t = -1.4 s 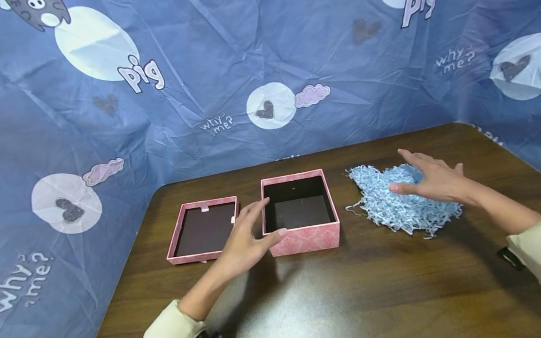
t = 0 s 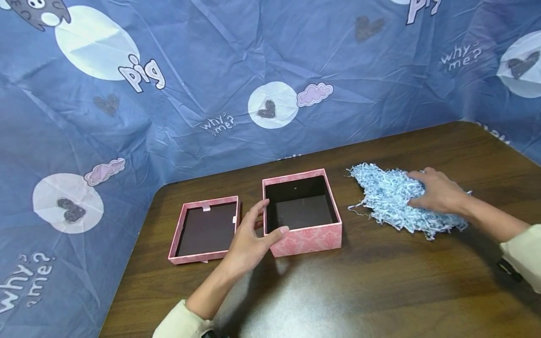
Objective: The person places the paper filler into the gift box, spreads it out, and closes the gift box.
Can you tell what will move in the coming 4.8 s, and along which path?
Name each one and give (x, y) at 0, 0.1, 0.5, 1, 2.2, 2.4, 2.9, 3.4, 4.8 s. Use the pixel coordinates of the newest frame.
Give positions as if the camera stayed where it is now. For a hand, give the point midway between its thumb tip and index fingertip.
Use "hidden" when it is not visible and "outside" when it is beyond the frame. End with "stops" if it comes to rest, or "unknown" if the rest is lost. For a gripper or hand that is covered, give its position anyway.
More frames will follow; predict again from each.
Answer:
light blue shredded paper filler: (406, 200) (406, 199) (409, 195) (414, 182) (425, 153) (421, 148) (403, 145) (372, 154) (311, 195)
right hand: (398, 188) (399, 187) (405, 179) (411, 164) (427, 132) (425, 128) (407, 125) (372, 134) (304, 179)

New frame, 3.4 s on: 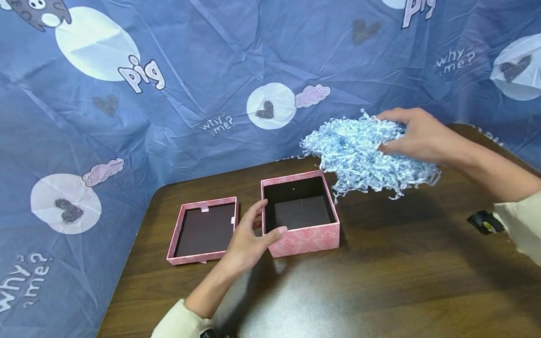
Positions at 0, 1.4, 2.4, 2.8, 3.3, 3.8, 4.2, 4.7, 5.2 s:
light blue shredded paper filler: (369, 154) (308, 194) (298, 205) (294, 210) (294, 210) (298, 209) (298, 209) (297, 211) (295, 212)
right hand: (369, 134) (302, 178) (283, 203) (283, 207) (283, 206) (290, 193) (307, 197) (298, 206) (291, 205)

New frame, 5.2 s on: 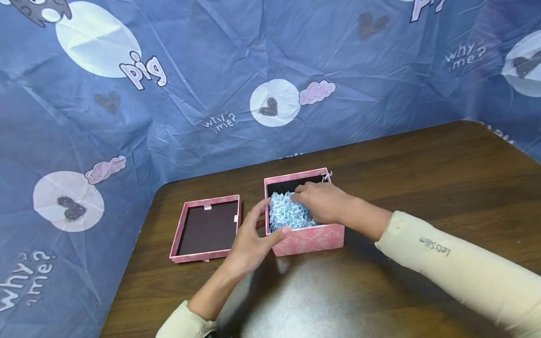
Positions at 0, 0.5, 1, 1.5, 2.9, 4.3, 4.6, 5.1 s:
left hand: (276, 211) (276, 211) (276, 210) (277, 210) (276, 211) (254, 204) (237, 201) (204, 197)
right hand: (295, 204) (300, 193) (305, 187) (296, 198) (285, 206) (267, 192) (256, 194) (238, 197)

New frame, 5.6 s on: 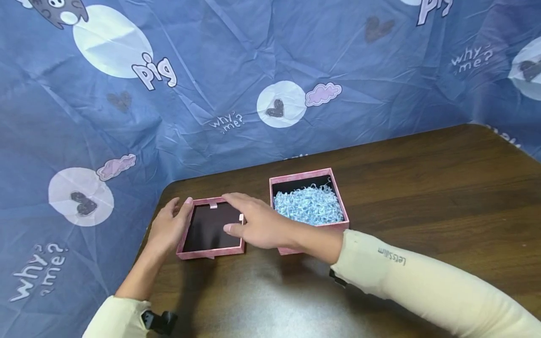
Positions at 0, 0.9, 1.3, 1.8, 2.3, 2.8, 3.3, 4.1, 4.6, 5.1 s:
pink gift box lid with bow: (212, 226) (213, 226) (212, 226) (212, 227) (207, 222) (205, 211) (210, 196) (260, 174) (294, 172) (292, 166)
left hand: (187, 196) (186, 222) (188, 224) (187, 222) (184, 218) (180, 206) (185, 196) (231, 183) (263, 184) (261, 177)
right hand: (224, 208) (233, 225) (226, 238) (221, 240) (215, 235) (214, 227) (227, 213) (283, 192) (318, 183) (325, 173)

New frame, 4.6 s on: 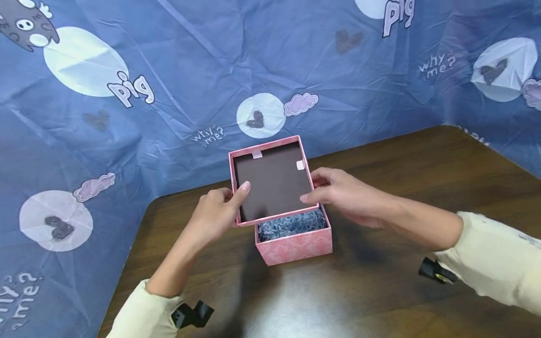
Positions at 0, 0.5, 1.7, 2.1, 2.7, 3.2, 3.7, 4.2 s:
pink gift box lid with bow: (273, 181) (271, 176) (278, 172) (278, 171) (281, 173) (286, 183) (288, 187) (287, 191)
left hand: (244, 195) (242, 187) (240, 181) (238, 183) (237, 186) (241, 189) (247, 196) (248, 200)
right hand: (297, 191) (304, 180) (319, 168) (318, 171) (319, 173) (315, 177) (318, 178) (316, 182)

